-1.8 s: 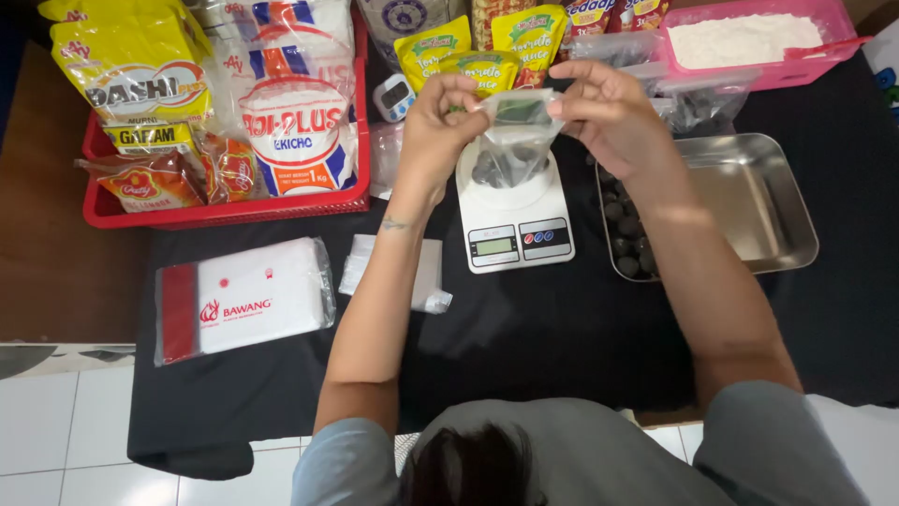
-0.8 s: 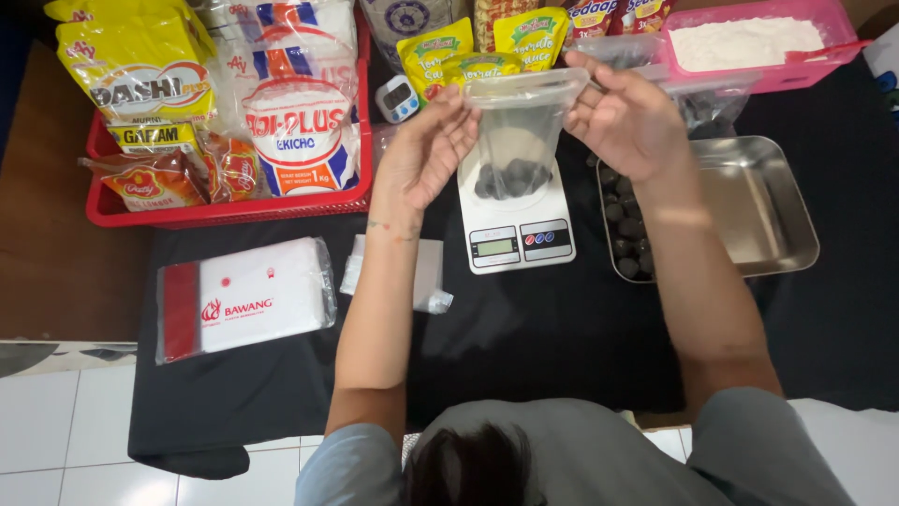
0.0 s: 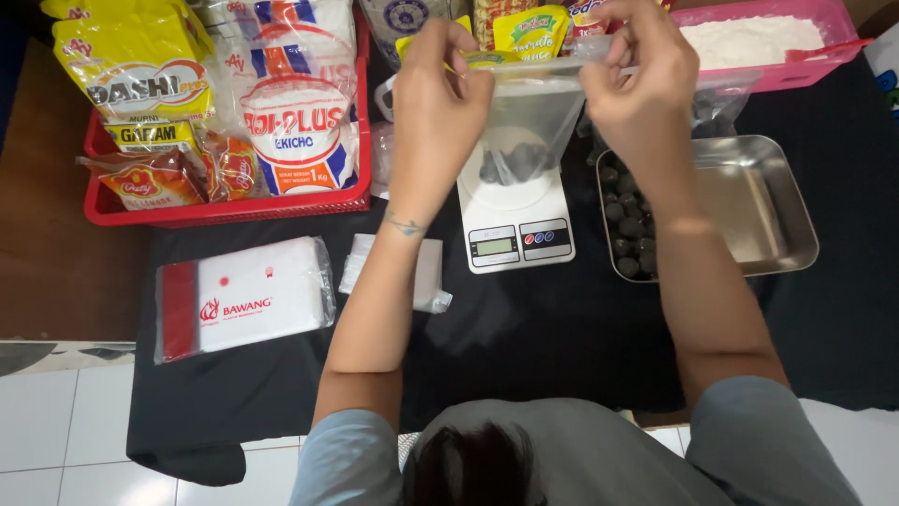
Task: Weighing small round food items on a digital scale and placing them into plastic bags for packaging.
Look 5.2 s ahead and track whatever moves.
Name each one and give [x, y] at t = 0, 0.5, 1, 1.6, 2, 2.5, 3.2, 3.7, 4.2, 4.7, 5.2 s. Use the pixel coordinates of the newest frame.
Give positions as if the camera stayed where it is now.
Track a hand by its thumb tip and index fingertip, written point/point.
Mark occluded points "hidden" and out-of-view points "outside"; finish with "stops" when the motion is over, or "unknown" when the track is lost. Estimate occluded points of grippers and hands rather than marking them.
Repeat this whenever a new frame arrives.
clear plastic bag of dark balls: [523, 126] [518, 129] [518, 125] [520, 117] [520, 121] [524, 118] [517, 124] [515, 118] [518, 119] [517, 115] [514, 110]
left hand: [467, 80]/[471, 59] [461, 84]/[472, 68] [476, 81]/[476, 42] [482, 69]/[482, 53] [480, 67]/[480, 44] [477, 49]/[485, 36] [488, 65]/[459, 59] [478, 48]/[486, 38] [452, 46]/[477, 49] [457, 64]/[456, 67] [469, 73]/[461, 66]
right hand: [607, 66]/[592, 22] [607, 62]/[581, 39] [573, 70]/[579, 20] [585, 51]/[571, 17] [589, 50]/[575, 12] [570, 44]/[562, 32] [572, 65]/[607, 45] [558, 53]/[568, 39] [582, 41]/[587, 29] [550, 80]/[569, 32] [587, 19]/[595, 5]

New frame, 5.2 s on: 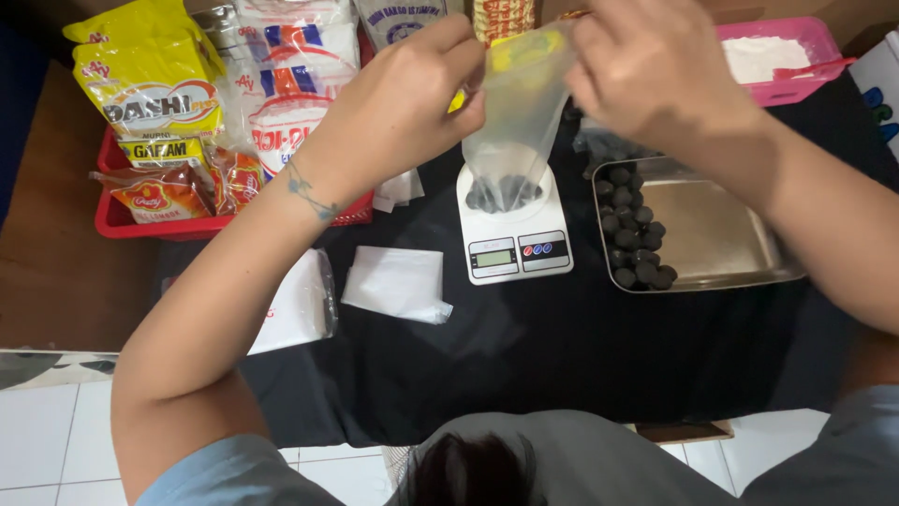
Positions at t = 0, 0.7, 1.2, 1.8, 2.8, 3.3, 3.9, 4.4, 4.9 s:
clear plastic bag of dark balls: [511, 126] [519, 126] [520, 128] [523, 133] [514, 122] [518, 129] [523, 134] [528, 135] [520, 141]
left hand: [468, 92]/[461, 86] [488, 72]/[463, 72] [487, 82]/[474, 84] [473, 75]/[466, 73] [459, 50]/[439, 65] [478, 114]/[432, 26] [497, 172]/[502, 159] [509, 191]/[494, 165] [483, 124]/[490, 121]
right hand: [579, 43]/[586, 30] [593, 55]/[595, 41] [601, 50]/[582, 54] [593, 45]/[595, 37] [588, 26]/[605, 28] unknown

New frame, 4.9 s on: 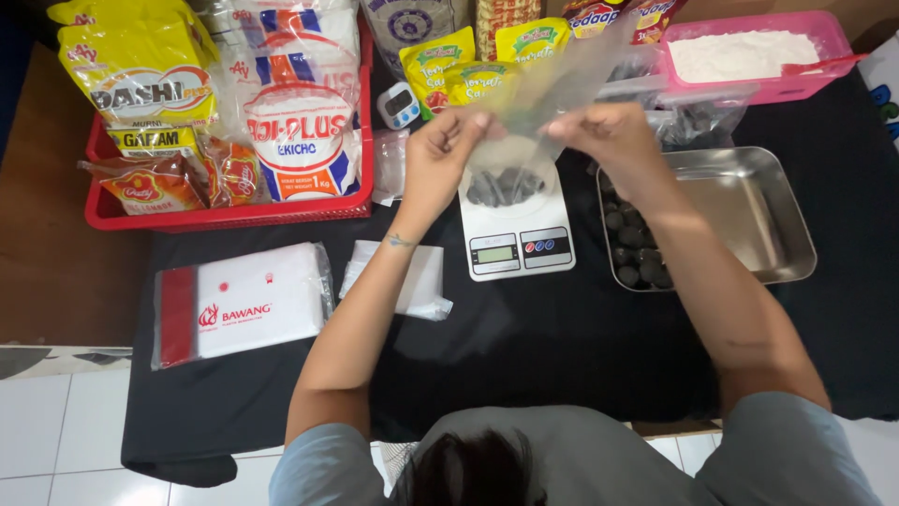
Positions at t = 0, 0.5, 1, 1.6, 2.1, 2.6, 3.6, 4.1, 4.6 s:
clear plastic bag of dark balls: [523, 135] [517, 126] [511, 167] [517, 155] [513, 145] [509, 143] [522, 151] [518, 156] [510, 161]
left hand: [485, 116]/[492, 113] [482, 138]/[451, 124] [479, 145]/[477, 140] [501, 135]/[487, 119] [509, 122]/[500, 122] [508, 127]/[501, 124] [477, 113]/[469, 115] [503, 146]/[491, 116] [477, 133]/[477, 134]
right hand: [541, 128]/[548, 128] [575, 110]/[588, 92] [562, 138]/[564, 130] [532, 119]/[560, 113] [537, 120]/[532, 119] [529, 116]/[526, 121] [573, 94]/[591, 101] [550, 136]/[569, 103] [560, 127]/[559, 130]

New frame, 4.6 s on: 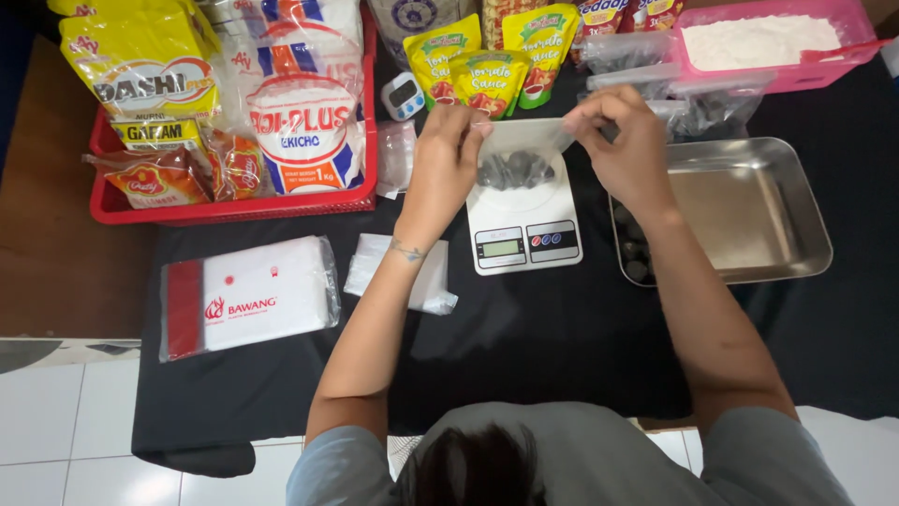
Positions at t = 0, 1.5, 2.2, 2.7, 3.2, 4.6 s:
clear plastic bag of dark balls: [517, 155] [513, 158] [513, 161] [512, 165] [513, 166] [510, 182]
left hand: [484, 126]/[483, 128] [470, 139]/[483, 131] [472, 140]/[473, 132] [483, 157]/[487, 145] [481, 145]/[477, 157] [498, 170]/[504, 166]
right hand: [569, 120]/[568, 123] [549, 124]/[545, 115] [563, 127]/[559, 119] [544, 150]/[544, 133] [554, 135]/[550, 136] [529, 162]/[526, 163]

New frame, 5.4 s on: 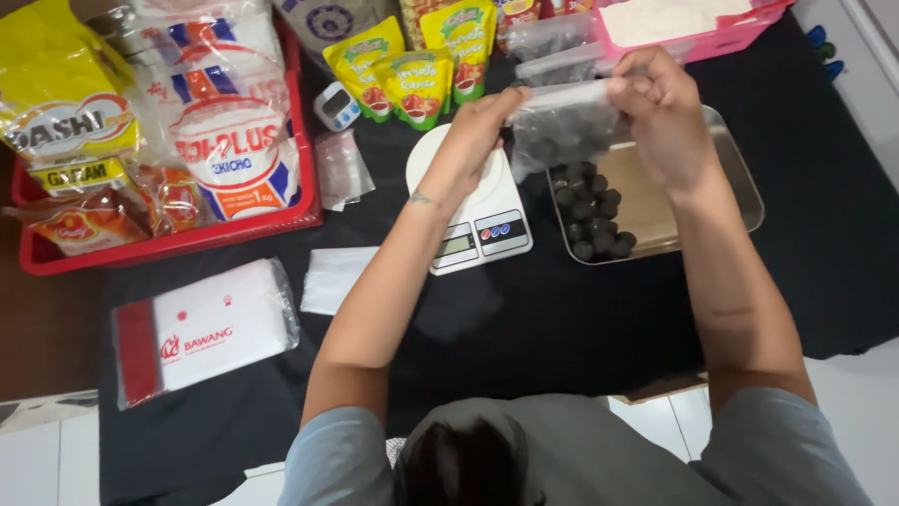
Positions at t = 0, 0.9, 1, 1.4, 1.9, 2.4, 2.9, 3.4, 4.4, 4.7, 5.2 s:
clear plastic bag of dark balls: [565, 126] [636, 105] [650, 91] [680, 63] [659, 77] [642, 101] [641, 103] [650, 101] stops
folded stack of empty plastic bags: [340, 280] [340, 280] [340, 280] [340, 280] [340, 280] [340, 280] [340, 280] [340, 280] [367, 285] [360, 278] [374, 254]
left hand: [525, 91]/[536, 100] [609, 74]/[612, 79] [623, 54]/[628, 63] [623, 263]/[610, 237] [594, 271]/[593, 271] [594, 272]/[585, 282] [596, 274]/[592, 272] [425, 244]/[424, 222] [379, 281]/[361, 262] [364, 269]/[359, 230] [373, 242]/[362, 242]
right hand: [611, 84]/[617, 78] [678, 76]/[675, 80] [686, 65]/[682, 61] [725, 41]/[725, 42] [697, 50]/[695, 55] [669, 80]/[667, 80] [676, 78]/[673, 81] [735, 60]/[732, 52] [671, 130]/[664, 133] [674, 125]/[668, 126] [687, 96]/[689, 95]

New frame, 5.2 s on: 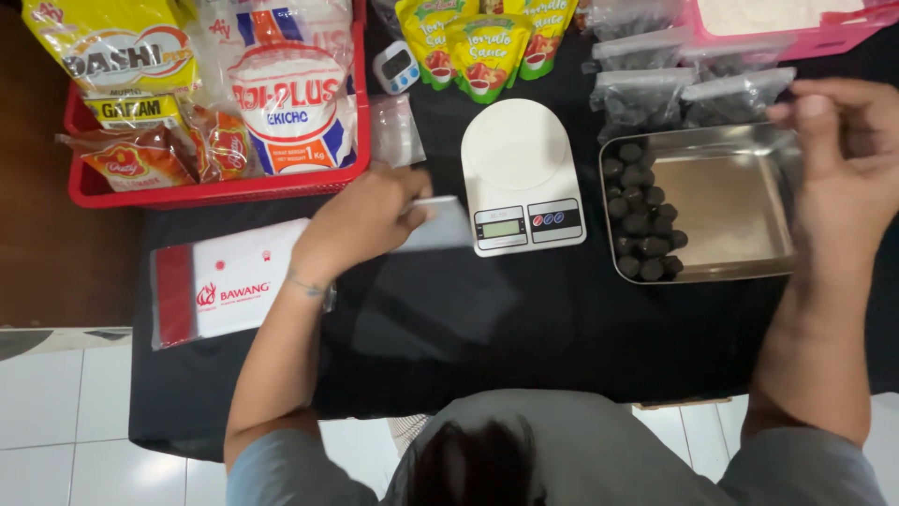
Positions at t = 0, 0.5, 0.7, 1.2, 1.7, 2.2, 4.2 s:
folded stack of empty plastic bags: [430, 225] [552, 143] [555, 163] [585, 174] [578, 161] [571, 164] [363, 241]
left hand: [427, 212]/[416, 210] [496, 126]/[491, 84] [502, 137]/[482, 97] [517, 160]/[504, 142] [500, 161]/[468, 176] [440, 167]/[419, 167] [4, 279]/outside
right hand: [811, 90]/[811, 90] [628, 132]/[670, 69] [648, 117]/[671, 98] [678, 85]/[665, 90] [704, 63]/[670, 90] [781, 33]/[773, 50] [427, 227]/[397, 218]

